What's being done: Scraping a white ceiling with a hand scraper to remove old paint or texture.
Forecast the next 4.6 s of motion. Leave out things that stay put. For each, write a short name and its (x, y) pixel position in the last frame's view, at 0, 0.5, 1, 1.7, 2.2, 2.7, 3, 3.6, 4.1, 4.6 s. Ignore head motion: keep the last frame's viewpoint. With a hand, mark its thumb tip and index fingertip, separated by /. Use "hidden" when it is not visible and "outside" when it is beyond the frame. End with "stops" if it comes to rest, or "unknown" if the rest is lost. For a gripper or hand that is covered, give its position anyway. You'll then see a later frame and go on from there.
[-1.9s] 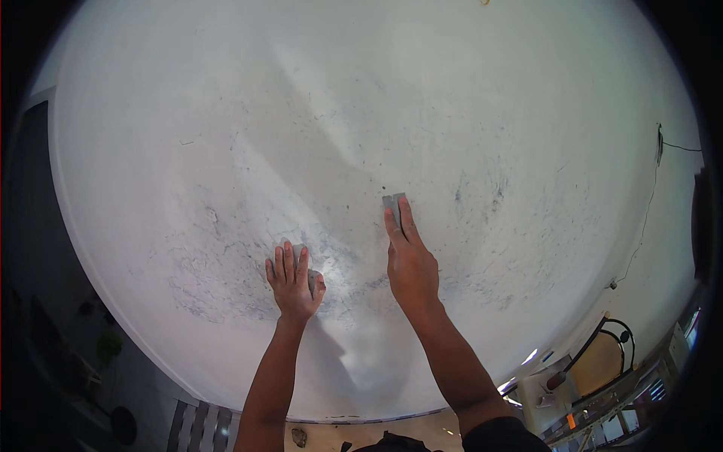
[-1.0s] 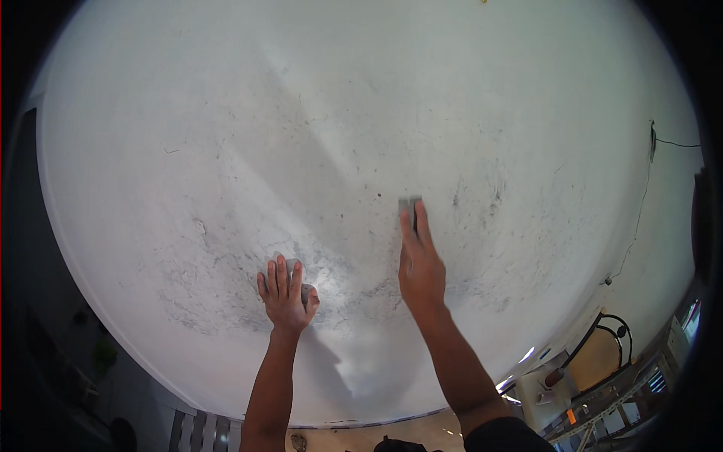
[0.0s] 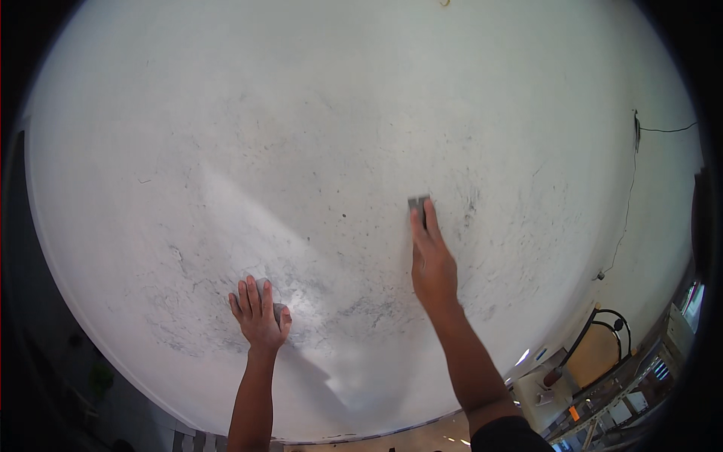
metal hand scraper: (421, 215) (423, 163) (447, 174) (449, 230) (479, 211) (503, 188) (504, 236) (523, 222) (520, 233) (517, 241)
left hand: (281, 306)/(264, 281) (281, 307)/(263, 282) (278, 307)/(260, 283) (274, 305)/(259, 280) (275, 308)/(259, 284) (291, 298)/(268, 271) (354, 276)/(330, 246) (380, 276)/(357, 248) (377, 290)/(357, 266) (378, 291)/(357, 267)
right hand: (417, 237)/(415, 204) (422, 195)/(418, 161) (445, 193)/(445, 175) (447, 253)/(445, 233) (476, 243)/(479, 210) (503, 220)/(503, 193) (500, 260)/(504, 236) (520, 246)/(523, 222) (519, 258)/(518, 234) (516, 265)/(514, 243)

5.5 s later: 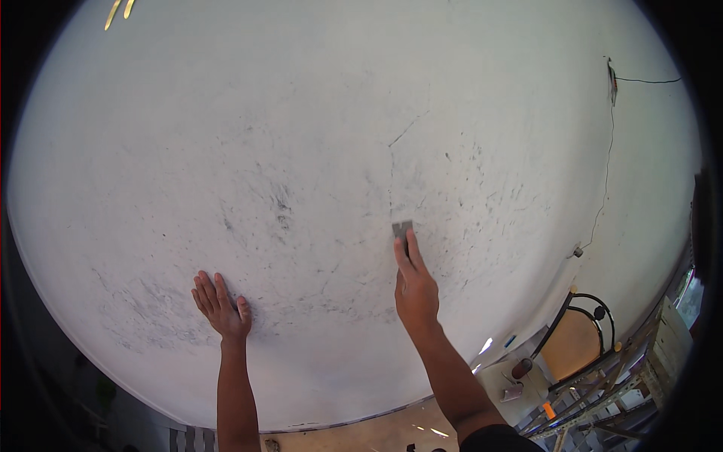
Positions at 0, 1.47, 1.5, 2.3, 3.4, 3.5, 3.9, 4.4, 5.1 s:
metal hand scraper: (404, 240) (394, 240) (393, 243) (391, 252) (373, 233) (365, 247) (333, 263) (309, 270) (310, 282)
left hand: (239, 295)/(215, 273) (240, 295)/(215, 273) (239, 295)/(215, 273) (240, 294)/(217, 272) (193, 303)/(171, 281) (180, 302)/(156, 281) stops
right hand: (402, 272)/(395, 243) (393, 277)/(386, 249) (392, 275)/(385, 246) (390, 281)/(382, 254) (372, 263)/(363, 236) (364, 273)/(357, 246) (334, 289)/(323, 263) (310, 295)/(298, 270) (311, 310)/(304, 281)

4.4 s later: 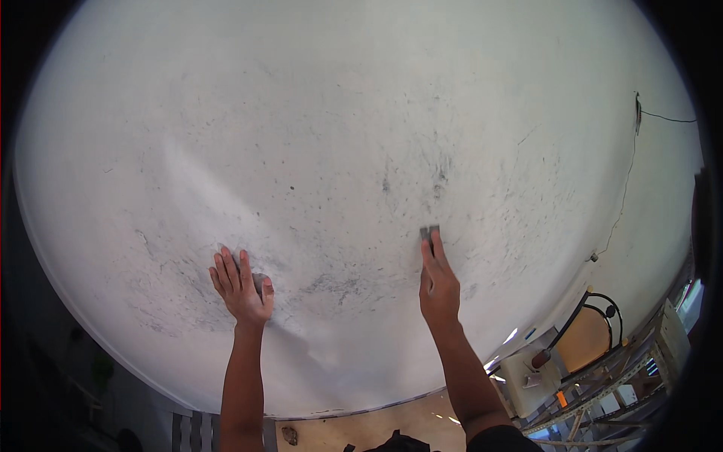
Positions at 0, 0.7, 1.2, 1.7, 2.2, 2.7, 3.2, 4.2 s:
metal hand scraper: (432, 243) (425, 255) (442, 265) (435, 274) (433, 270) (430, 271) (432, 273) (434, 258)
right hand: (427, 267)/(424, 242) (422, 283)/(421, 254) (437, 278)/(445, 257) (434, 274)/(431, 294) (432, 269)/(432, 291) (429, 270)/(427, 290) (431, 271)/(431, 291) (434, 260)/(432, 280)

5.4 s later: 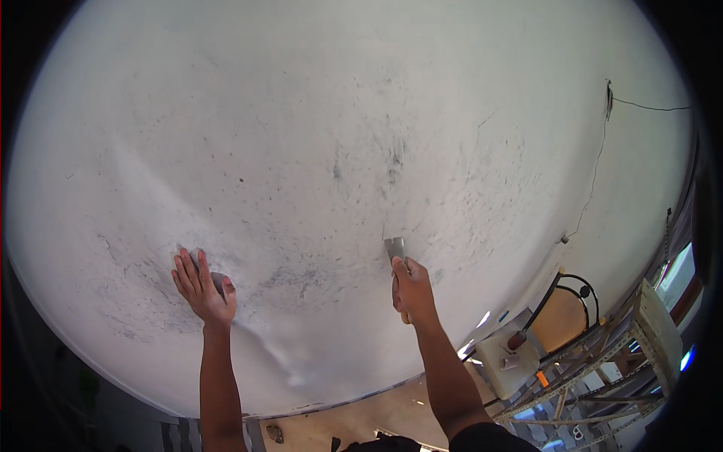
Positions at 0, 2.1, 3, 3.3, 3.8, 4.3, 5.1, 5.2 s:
metal hand scraper: (398, 259) (392, 261) (391, 266) stops

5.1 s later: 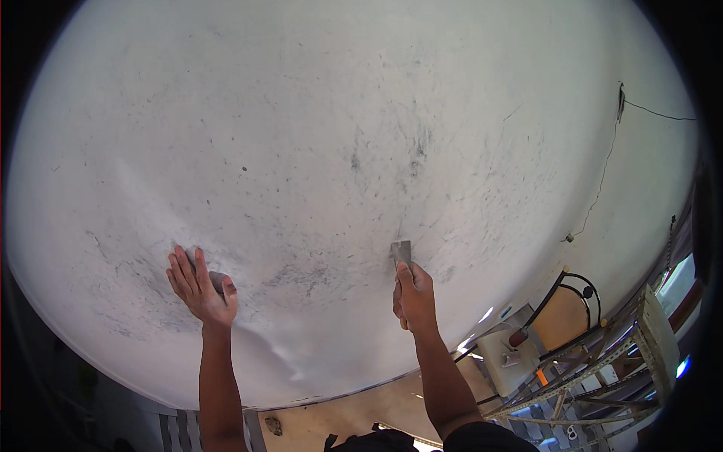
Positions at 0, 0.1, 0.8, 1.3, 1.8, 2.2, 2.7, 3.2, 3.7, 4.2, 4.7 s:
right hand: (403, 264)/(400, 284) (402, 265)/(399, 285) (403, 255)/(402, 277) (401, 264)/(400, 283) (396, 272)/(395, 290) (394, 275)/(393, 292) (398, 251)/(395, 272) (395, 268)/(394, 288) (400, 270)/(400, 290) (395, 281)/(399, 258) (400, 268)/(405, 245)

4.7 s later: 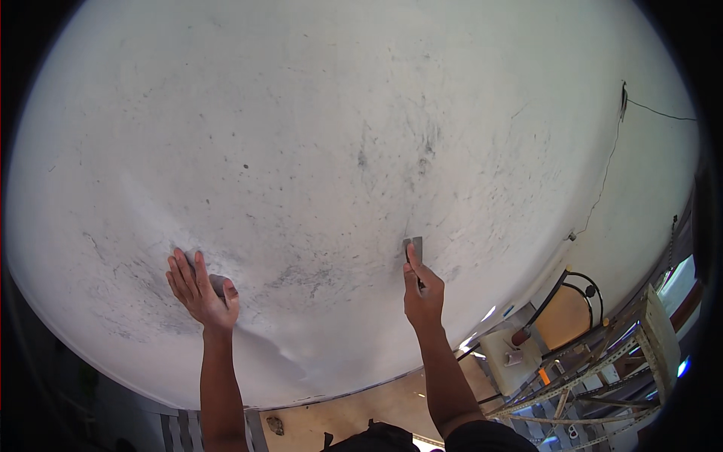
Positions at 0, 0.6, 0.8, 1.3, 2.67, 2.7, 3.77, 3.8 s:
left hand: (225, 279)/(194, 251) (222, 279)/(192, 253) (223, 277)/(193, 251) (224, 280)/(192, 252) (271, 287)/(246, 262) (270, 287)/(245, 261) (275, 288)/(252, 263) (276, 289)/(254, 263)
right hand: (406, 268)/(410, 244) (401, 277)/(404, 254) (402, 270)/(407, 246) (411, 269)/(414, 246) (415, 267)/(418, 244) (414, 267)/(417, 244) (408, 253)/(411, 229) (404, 262)/(407, 238)

